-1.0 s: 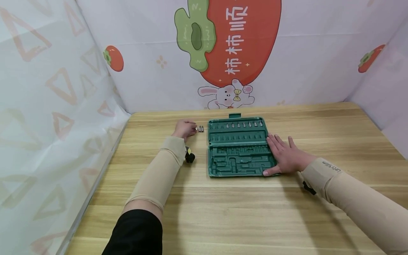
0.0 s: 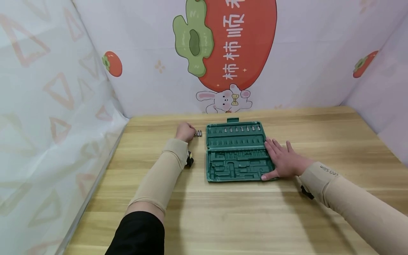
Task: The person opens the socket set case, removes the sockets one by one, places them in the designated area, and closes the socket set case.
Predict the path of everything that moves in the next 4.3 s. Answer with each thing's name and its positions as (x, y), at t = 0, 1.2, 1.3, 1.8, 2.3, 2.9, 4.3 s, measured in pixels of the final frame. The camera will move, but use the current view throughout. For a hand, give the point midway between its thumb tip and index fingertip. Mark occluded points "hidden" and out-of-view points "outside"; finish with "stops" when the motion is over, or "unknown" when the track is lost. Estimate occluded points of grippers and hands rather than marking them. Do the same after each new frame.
left hand: (195, 132) (199, 133) (199, 133) (200, 132) (200, 133) (199, 134) (215, 117)

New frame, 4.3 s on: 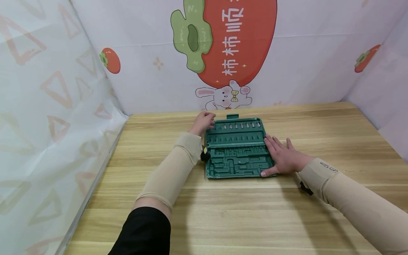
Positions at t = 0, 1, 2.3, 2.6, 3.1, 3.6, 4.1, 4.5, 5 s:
small silver socket: (225, 127) (226, 127) (213, 124) (208, 125) (197, 126) (191, 127) (191, 129) (192, 131) (194, 131)
left hand: (214, 114) (227, 121) (213, 119) (208, 119) (197, 122) (191, 124) (190, 125) (192, 128) (190, 130)

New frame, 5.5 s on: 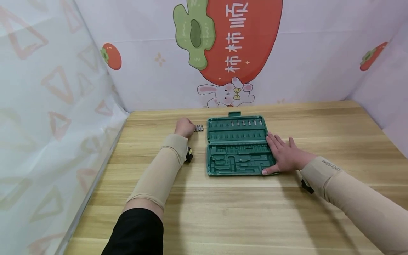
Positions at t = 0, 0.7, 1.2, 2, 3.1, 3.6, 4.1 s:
small silver socket: (232, 124) (232, 124) (235, 125) (237, 125) (217, 119) (209, 119) (204, 119)
left hand: (191, 128) (212, 119) (237, 122) (236, 123) (220, 113) (209, 114) (203, 115)

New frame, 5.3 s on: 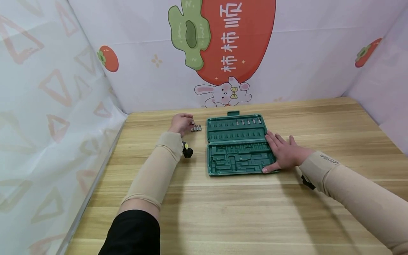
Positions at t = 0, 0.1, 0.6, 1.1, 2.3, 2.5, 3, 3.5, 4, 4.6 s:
left hand: (192, 118) (190, 118) (186, 123) (189, 125) (189, 125) (188, 121) (208, 112) (235, 115) (240, 117) (240, 120)

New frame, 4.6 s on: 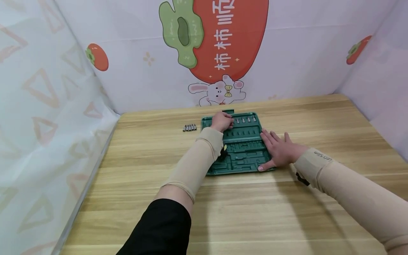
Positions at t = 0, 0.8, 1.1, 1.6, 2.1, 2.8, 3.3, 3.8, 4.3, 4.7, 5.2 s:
small silver socket: (232, 121) (223, 115) (221, 122) (226, 125) (221, 123) (214, 119) (201, 121) (188, 121) (175, 124) (175, 128) (181, 128)
left hand: (235, 119) (222, 110) (221, 117) (225, 125) (226, 122) (214, 115) (202, 117) (187, 116) (174, 118) (175, 123) (180, 124)

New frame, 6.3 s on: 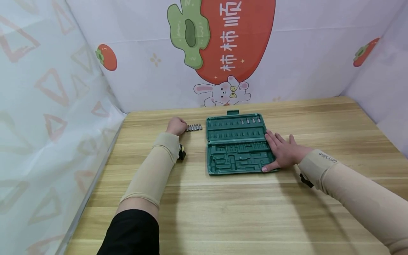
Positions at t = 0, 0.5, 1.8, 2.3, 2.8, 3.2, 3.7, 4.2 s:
small silver socket: (242, 121) (242, 121) (244, 122) (243, 120) (245, 116) (231, 117) (214, 115) (202, 117)
left hand: (187, 126) (194, 116) (246, 117) (245, 119) (245, 112) (231, 111) (215, 111) (202, 113)

